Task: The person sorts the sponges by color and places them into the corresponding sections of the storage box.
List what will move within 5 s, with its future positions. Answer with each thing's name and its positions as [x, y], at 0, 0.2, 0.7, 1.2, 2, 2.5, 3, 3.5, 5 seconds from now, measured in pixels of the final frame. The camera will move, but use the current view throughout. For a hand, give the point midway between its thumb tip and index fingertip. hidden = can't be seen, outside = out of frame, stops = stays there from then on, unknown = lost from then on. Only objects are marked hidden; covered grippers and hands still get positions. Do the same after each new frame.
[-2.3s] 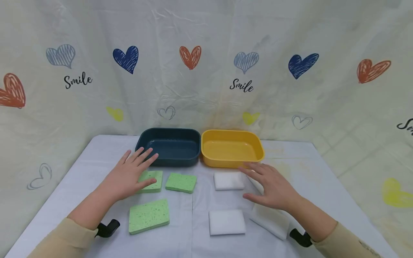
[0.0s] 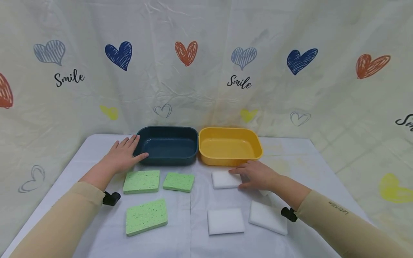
white sponge: [226, 179] [226, 179] [228, 180] [229, 178] [210, 164] [191, 150] [171, 145] [160, 148] [156, 149]
right hand: [240, 182] [240, 182] [242, 182] [243, 181] [224, 167] [205, 154] [184, 148] [172, 149] [169, 138]

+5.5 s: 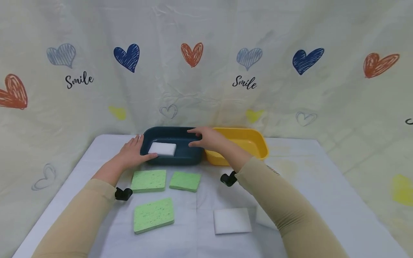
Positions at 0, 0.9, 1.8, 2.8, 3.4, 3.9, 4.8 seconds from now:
white sponge: [267, 181] [267, 181] [266, 180] [270, 178] [262, 172] [239, 161] [198, 144]
right hand: [193, 139] [255, 164] [275, 187] [282, 186] [275, 179] [252, 168] [210, 149]

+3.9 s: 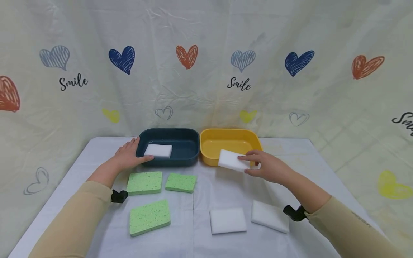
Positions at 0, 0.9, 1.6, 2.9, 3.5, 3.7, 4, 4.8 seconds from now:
white sponge: [234, 161] [194, 145] [183, 151] stops
right hand: [247, 167] [206, 149] [194, 152] [193, 145] [214, 163] [223, 173] [236, 193] [242, 221]

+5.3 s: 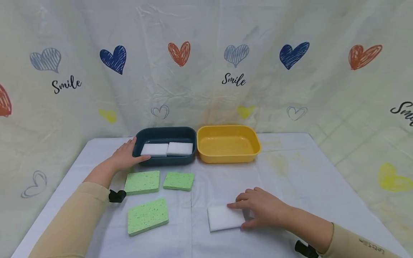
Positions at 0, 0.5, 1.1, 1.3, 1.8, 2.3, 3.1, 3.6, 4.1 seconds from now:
white sponge: [226, 217] [226, 198] [213, 167] [205, 158] [181, 146] [162, 144] [152, 147] stops
right hand: [239, 219] [241, 201] [229, 172] [220, 164] [194, 150] [174, 147] [163, 148] [164, 146] [175, 144]

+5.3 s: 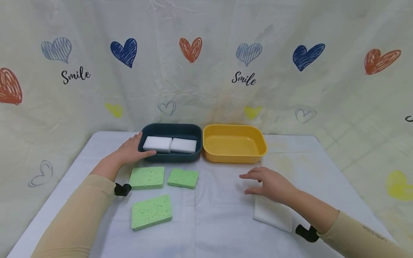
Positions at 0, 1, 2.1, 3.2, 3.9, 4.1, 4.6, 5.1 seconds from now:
white sponge: [272, 214] [274, 213] [261, 190] [210, 146] [187, 141] [184, 143] stops
right hand: [248, 186] [279, 219] [273, 196] [222, 151] [197, 144] [194, 145] [192, 145] [195, 142]

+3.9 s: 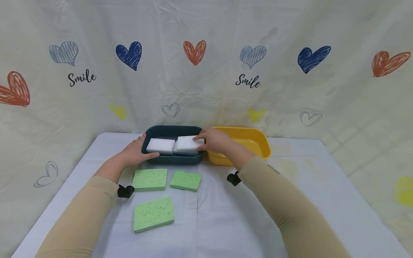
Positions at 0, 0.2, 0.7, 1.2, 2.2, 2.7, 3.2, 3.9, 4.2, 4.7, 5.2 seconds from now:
right hand: [200, 146] [197, 147] [195, 147] [198, 144] [248, 145] [267, 147] stops

